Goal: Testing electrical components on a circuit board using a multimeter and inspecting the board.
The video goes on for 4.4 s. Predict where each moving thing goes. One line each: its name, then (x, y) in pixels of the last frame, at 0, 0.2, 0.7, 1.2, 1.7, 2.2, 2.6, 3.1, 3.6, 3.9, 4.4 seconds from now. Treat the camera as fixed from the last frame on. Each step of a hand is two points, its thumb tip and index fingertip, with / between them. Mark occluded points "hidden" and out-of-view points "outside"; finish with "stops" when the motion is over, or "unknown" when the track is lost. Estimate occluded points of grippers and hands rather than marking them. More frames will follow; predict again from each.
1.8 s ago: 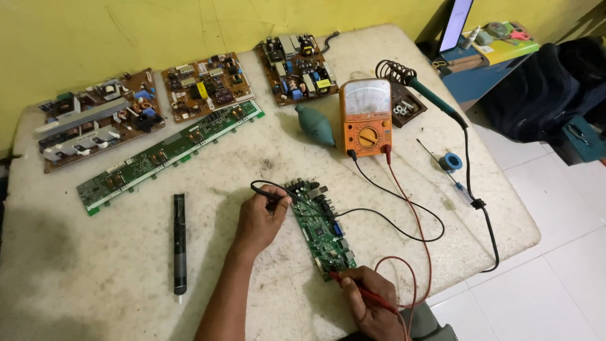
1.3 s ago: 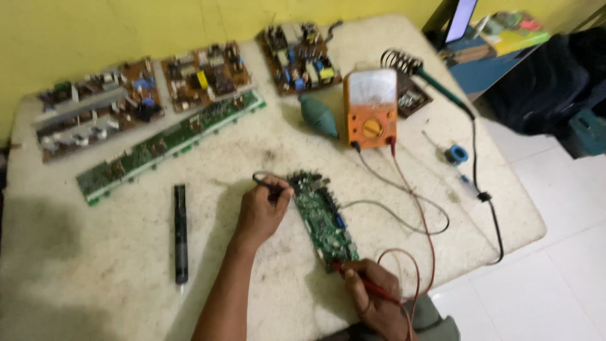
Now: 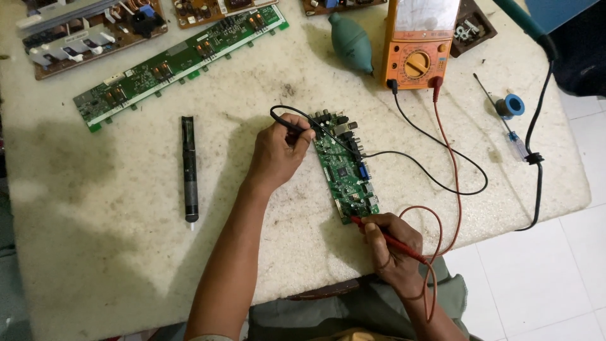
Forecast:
red multimeter probe: (390, 241) (390, 240) (391, 241) (391, 240) (392, 241) (392, 241) (392, 241) (392, 237) (393, 236) (397, 236) (410, 223)
right hand: (372, 223)/(363, 224) (372, 223)/(363, 224) (374, 223)/(364, 223) (374, 224)/(365, 225) (375, 224)/(364, 225) (375, 224)/(364, 225) (374, 224)/(364, 224) (376, 222)/(366, 224) (376, 220)/(366, 225) (379, 221)/(372, 220) (390, 213)/(384, 211)

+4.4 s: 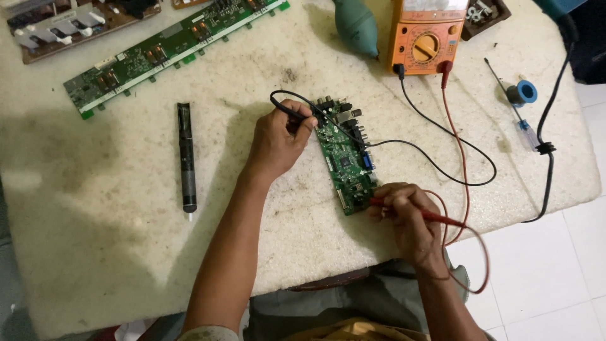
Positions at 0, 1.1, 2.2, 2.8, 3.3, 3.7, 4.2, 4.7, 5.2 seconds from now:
red multimeter probe: (415, 212) (397, 191) (398, 192) (395, 194) (399, 190) (398, 190) (397, 193) (400, 201) (388, 210)
right hand: (394, 202)/(388, 200) (370, 197)/(375, 193) (369, 197)/(374, 193) (373, 200)/(375, 194) (372, 196)/(376, 190) (372, 196)/(374, 190) (371, 198)/(374, 194) (371, 201)/(378, 198) (362, 209)/(370, 203)

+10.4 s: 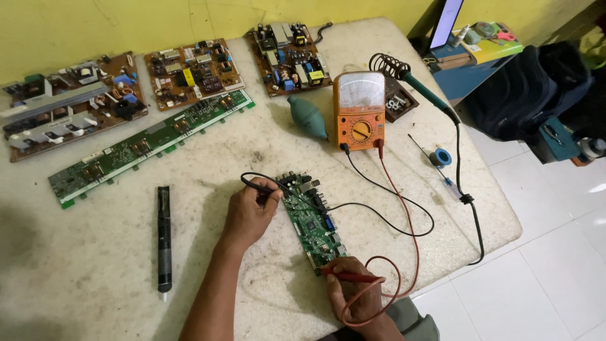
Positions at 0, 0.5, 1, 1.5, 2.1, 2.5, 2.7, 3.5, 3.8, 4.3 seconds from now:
red multimeter probe: (350, 277) (350, 277) (351, 278) (365, 273) (363, 254) (361, 253) stops
right hand: (331, 275)/(333, 269) (331, 276)/(333, 270) (332, 277)/(334, 270) (341, 269)/(345, 265) (333, 248)/(344, 246) (333, 248)/(342, 245) stops

